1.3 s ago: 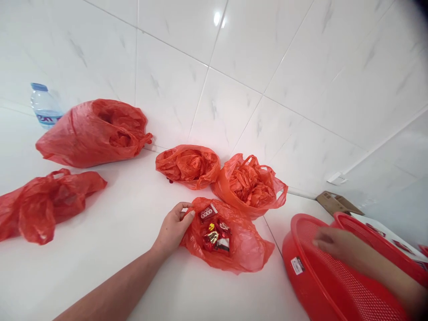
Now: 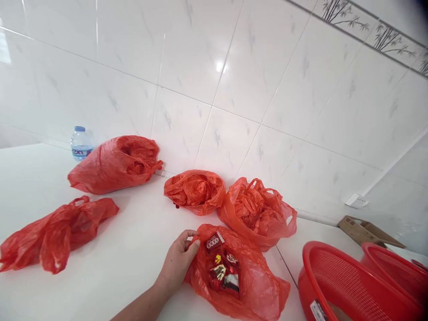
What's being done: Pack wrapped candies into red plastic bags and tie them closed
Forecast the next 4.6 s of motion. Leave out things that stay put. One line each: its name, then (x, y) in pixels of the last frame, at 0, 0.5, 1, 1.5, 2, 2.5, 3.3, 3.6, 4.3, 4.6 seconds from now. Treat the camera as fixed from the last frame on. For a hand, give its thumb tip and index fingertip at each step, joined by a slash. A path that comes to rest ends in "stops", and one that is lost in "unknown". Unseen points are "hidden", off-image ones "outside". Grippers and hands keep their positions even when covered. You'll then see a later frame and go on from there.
thin red plastic bag: (234, 273) (229, 271) (229, 269) (223, 267) (227, 268) (225, 268) (225, 272) stops
maroon candy packet with white circles: (215, 241) (215, 241) (215, 241) (215, 241) (215, 241) (215, 241) (221, 243) (217, 260) (217, 243) (215, 247)
maroon candy packet with white circles: hidden hidden (331, 230) (236, 274) (223, 293) stops
left hand: (201, 238)/(200, 237) (196, 233)/(194, 234) (197, 234)/(194, 233) (198, 238)/(194, 234) (199, 239)/(195, 235) (193, 241)/(190, 238) (193, 249)/(198, 232) (210, 266)/(214, 241) (224, 245)/(217, 240) (215, 250)/(212, 253)

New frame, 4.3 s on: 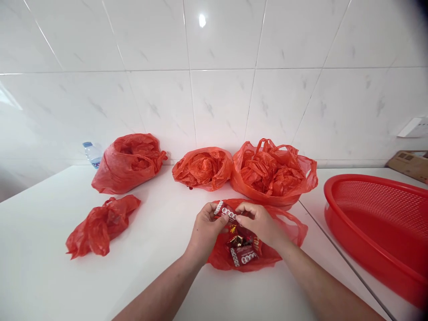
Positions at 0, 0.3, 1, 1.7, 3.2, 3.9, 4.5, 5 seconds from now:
maroon candy packet with white circles: (227, 213) (227, 217) (226, 219) (219, 218) (212, 215) (210, 217) stops
dark red candy with white emblem: hidden hidden hidden (241, 224) (231, 223) (228, 222) stops
red, black and white candy packet: (255, 243) (255, 243) (255, 243) (255, 243) (255, 243) (255, 243) (251, 239) (249, 232)
left hand: (231, 214)/(226, 211) (225, 220)/(225, 223) (222, 222)/(223, 227) (221, 221)/(220, 218) (214, 216)/(213, 214) (220, 220)/(217, 212) (217, 219)/(214, 214) (217, 219)/(214, 214)
right hand: (236, 217)/(234, 220) (237, 218)/(239, 222) (236, 218)/(244, 224) (242, 210)/(247, 220) (239, 219)/(226, 216) (237, 213)/(232, 209) (251, 238)/(250, 226) (256, 230)/(255, 228)

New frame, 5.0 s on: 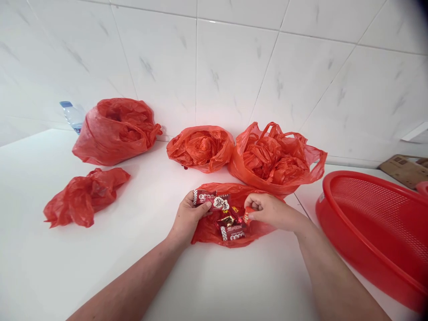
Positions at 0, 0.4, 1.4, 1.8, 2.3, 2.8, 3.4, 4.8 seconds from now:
red candy with yellow end: (235, 211) (235, 211) (243, 195) (240, 197) (232, 198) stops
red candy with gold label: (227, 221) (227, 221) (227, 221) (227, 221) (227, 221) (223, 221) (227, 207) (228, 213)
left hand: (212, 201)/(209, 196) (212, 201)/(209, 196) (208, 198)/(204, 193) (208, 198)/(205, 193) (209, 199)/(205, 193) (210, 200)/(205, 194) (210, 201)/(205, 195) (202, 195)/(205, 195)
right hand: (249, 215)/(249, 213) (249, 211)/(244, 208) (246, 203)/(245, 197) (247, 203)/(242, 191) (227, 219)/(218, 214) (231, 220)/(236, 219) (232, 210)/(230, 203) (233, 211)/(234, 211)

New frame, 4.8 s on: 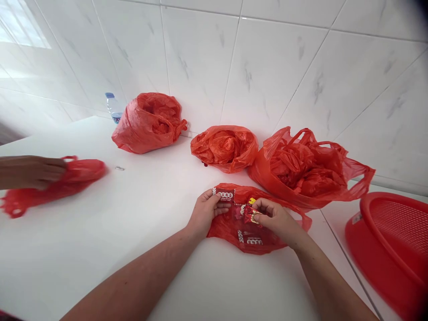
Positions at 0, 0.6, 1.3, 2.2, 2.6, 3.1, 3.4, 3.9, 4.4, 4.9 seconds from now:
red candy with gold label: (253, 217) (251, 217) (250, 217) (249, 217) (248, 217) (247, 217) (246, 219) (246, 218) (245, 218) (255, 203)
left hand: (224, 193)/(226, 194) (223, 193)/(226, 195) (224, 192)/(226, 196) (223, 192)/(226, 196) (223, 193)/(227, 197) (229, 196)/(229, 196) (234, 202)/(230, 201) (234, 203)/(230, 202) (233, 201)/(228, 202) (232, 199)/(229, 196)
right hand: (253, 215)/(254, 215) (252, 216)/(254, 216) (252, 215)/(253, 216) (251, 217)/(253, 217) (251, 217)/(252, 218) (250, 216)/(250, 217) (250, 218)/(250, 218) (249, 218)/(250, 218) (249, 216)/(249, 217) (259, 202)/(260, 201)

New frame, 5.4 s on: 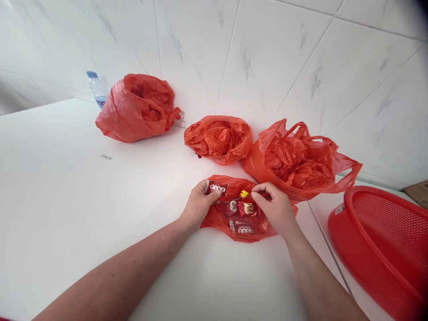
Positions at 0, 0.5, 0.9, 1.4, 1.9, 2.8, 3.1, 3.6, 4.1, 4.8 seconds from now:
thin red plastic bag: (242, 210) (242, 210) (242, 210) (242, 210) (242, 210) (242, 210) (242, 210) (242, 210) (241, 210) (317, 187)
maroon candy packet with white circles: (216, 188) (216, 189) (216, 188) (216, 189) (216, 188) (221, 192) (226, 204) (235, 226) (235, 226) hidden
maroon candy packet with white circles: (241, 228) (239, 230) (258, 192) (254, 194) (249, 194) (250, 195) (248, 202) (248, 202) (248, 202) hidden
left hand: (224, 190)/(222, 187) (224, 190)/(221, 187) (224, 190)/(221, 188) (223, 191)/(221, 188) (223, 191)/(222, 188) (227, 196)/(227, 191) (238, 220)/(252, 217) (222, 200)/(223, 180) (199, 203)/(202, 172) (217, 130)/(209, 79)
right hand: (253, 193)/(253, 193) (244, 234)/(246, 234) (255, 192)/(256, 183) (253, 192)/(257, 195) (251, 193)/(254, 195) (260, 187)/(256, 192) (267, 185)/(263, 185) (285, 199)/(286, 195) (288, 198)/(302, 211) (414, 189)/outside

